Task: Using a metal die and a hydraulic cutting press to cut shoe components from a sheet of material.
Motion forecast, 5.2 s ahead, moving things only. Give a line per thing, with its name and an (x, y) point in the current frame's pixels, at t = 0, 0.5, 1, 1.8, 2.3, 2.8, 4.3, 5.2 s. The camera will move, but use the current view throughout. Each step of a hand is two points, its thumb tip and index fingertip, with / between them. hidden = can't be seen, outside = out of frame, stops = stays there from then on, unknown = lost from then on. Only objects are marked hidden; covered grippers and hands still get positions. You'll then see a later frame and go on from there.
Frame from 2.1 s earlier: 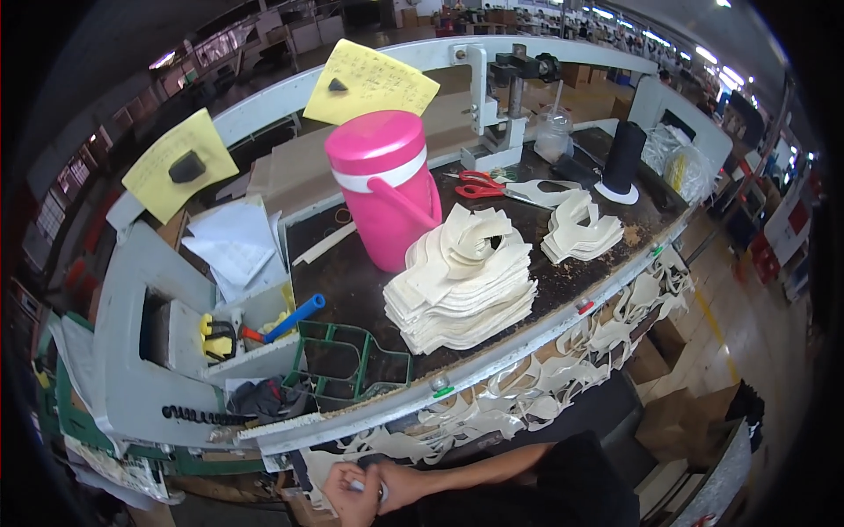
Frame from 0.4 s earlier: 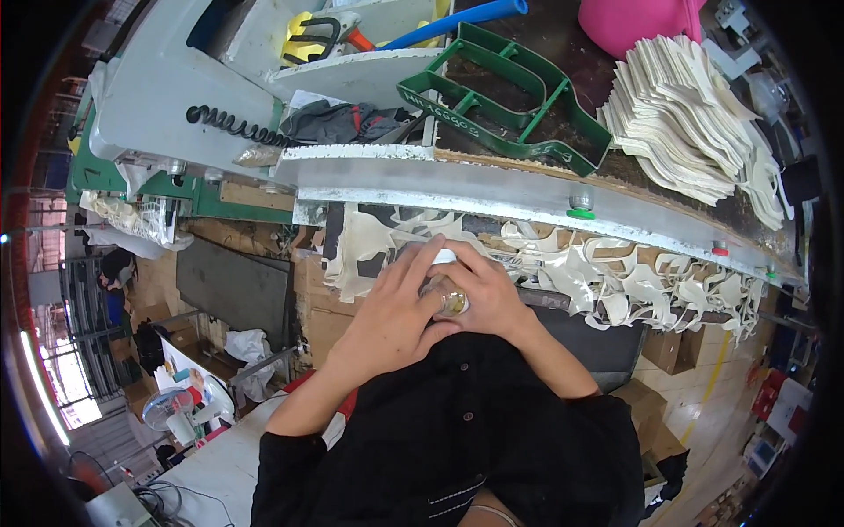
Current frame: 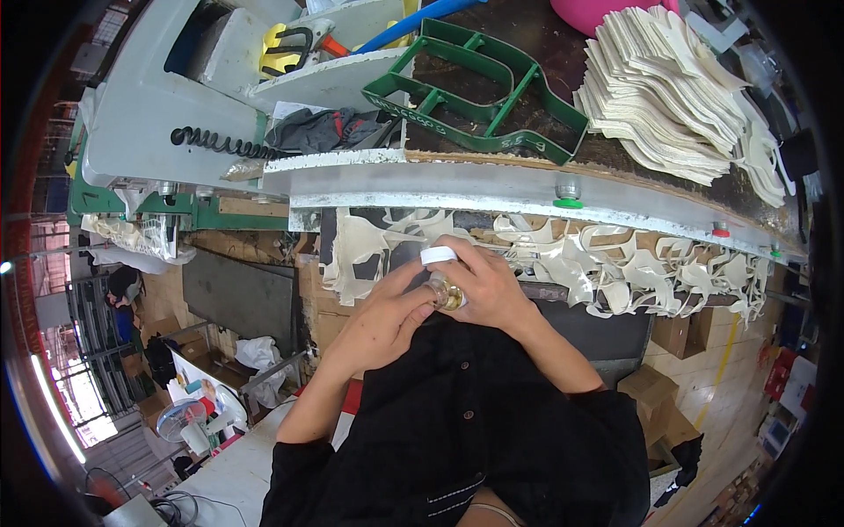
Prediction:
small clear pill bottle: (447, 294) (449, 291) (453, 301) (426, 289) (429, 291) (410, 306) hidden hidden
white bottle cap: (439, 256) (437, 258) (424, 287) (419, 282) (419, 285) (384, 297) hidden hidden
pink insulated jug: (607, 12) (607, 12) (607, 12) (607, 12) (607, 12) (607, 12) hidden (381, 427)
left hand: (431, 311)/(438, 295) (442, 525)/(476, 476) (422, 303)/(439, 260) (424, 289)/(413, 273) (426, 314)/(428, 279) (391, 312)/(386, 272) unknown
right hand: (437, 300)/(435, 265) (445, 306)/(435, 274) (438, 318)/(428, 282) (426, 297)/(420, 240) (420, 309)/(408, 255) (414, 326)/(398, 240) (495, 298)/(500, 261) (366, 469)/(423, 422)

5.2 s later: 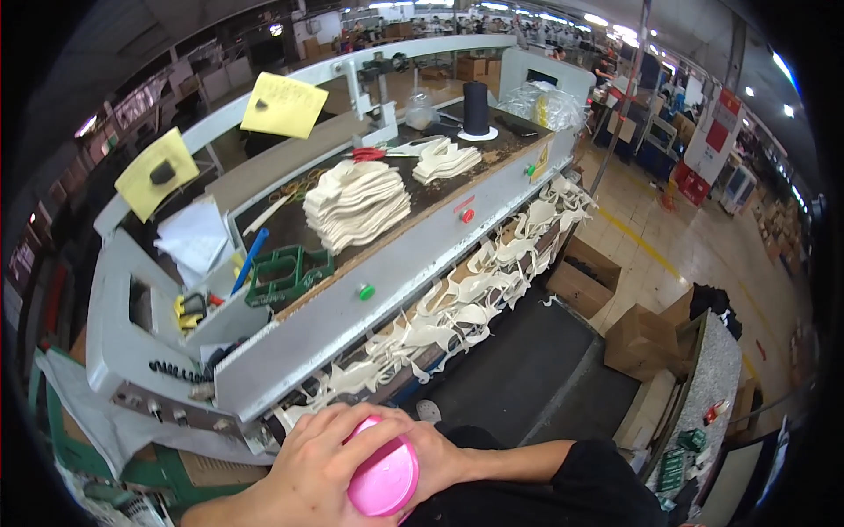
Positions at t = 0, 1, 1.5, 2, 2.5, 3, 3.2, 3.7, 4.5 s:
pink insulated jug: (393, 495) (425, 341) (438, 335) (437, 326) (490, 297) (489, 297) (487, 293) (474, 282) (451, 281)
round pink jug lid: (380, 468) (419, 299) (429, 279) (270, 298) (198, 296) (191, 309) (196, 305) (190, 305) (199, 302)
left hand: (400, 513)/(399, 422) (436, 354)/(385, 299) (457, 318)/(419, 250) (296, 307)/(242, 298) (209, 287)/(182, 300) (203, 297)/(183, 313) (206, 296)/(189, 310) (203, 294)/(184, 312) (207, 294)/(190, 309)
right hand: (387, 504)/(362, 411) (417, 356)/(426, 274) (437, 330)/(429, 260) (438, 313)/(432, 257) (516, 234)/(498, 211) (532, 208)/(499, 234) (524, 207)/(490, 232) (495, 237)/(475, 191) (484, 219)/(465, 201)

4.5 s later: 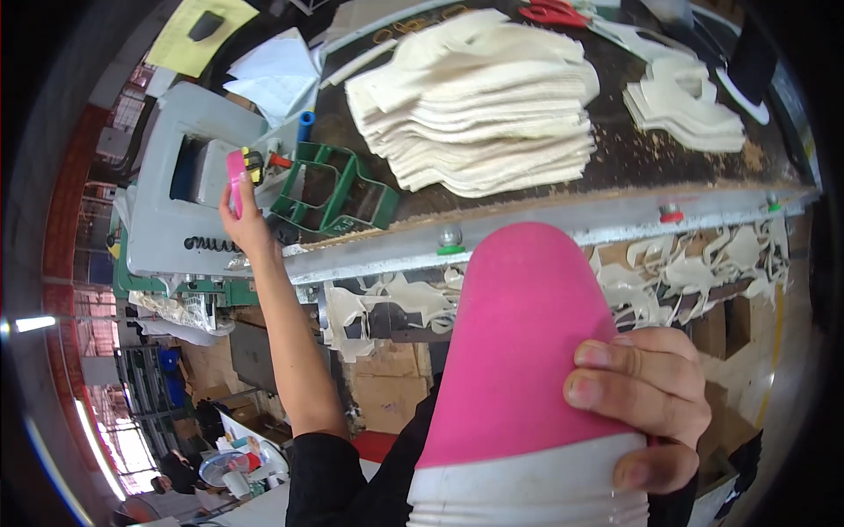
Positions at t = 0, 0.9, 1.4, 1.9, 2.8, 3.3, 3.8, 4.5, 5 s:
pink insulated jug: (530, 382) (474, 389) (504, 369) (518, 345) (515, 364) (535, 432) (518, 424) (473, 418) (454, 428)
left hand: (242, 178)/(231, 184) (256, 176)/(242, 185) (259, 175)/(245, 183) (260, 171)/(245, 179) (260, 180)/(244, 186) (251, 180)/(240, 182) stops
right hand: (604, 490)/(612, 460) (536, 384)/(586, 322) (550, 337)/(591, 261) (527, 309)/(583, 217) (507, 395)/(568, 259) (570, 460)/(647, 410) (596, 505)/(672, 472) (544, 457)/(569, 412) (549, 474)/(571, 438)

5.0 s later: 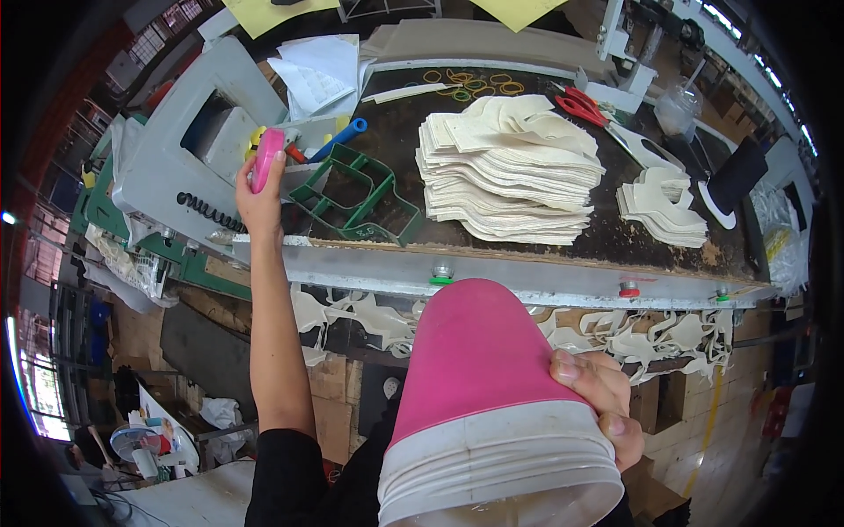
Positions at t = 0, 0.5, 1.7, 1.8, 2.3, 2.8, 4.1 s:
pink insulated jug: (491, 406) (483, 404) (550, 417) (557, 421) (573, 435) (553, 444) (544, 436)
right hand: (562, 446)/(590, 405) (525, 431)/(581, 384) (564, 420)/(639, 371) (567, 425)/(644, 372) (572, 449)/(657, 393) (578, 441)/(649, 407) (551, 449)/(630, 401)

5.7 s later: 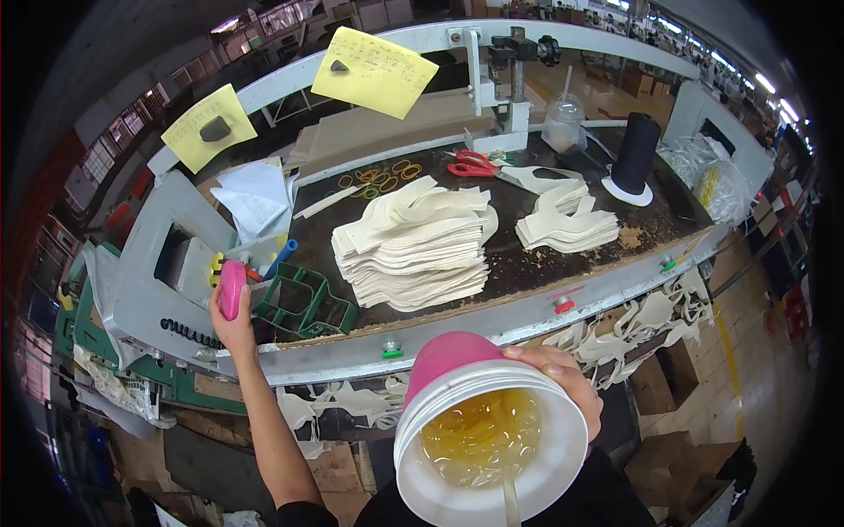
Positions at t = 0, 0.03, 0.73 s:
pink insulated jug: (485, 424) (485, 425) (458, 426)
right hand: (504, 419)/(537, 363) (502, 419)/(534, 362) (494, 436)/(527, 391)

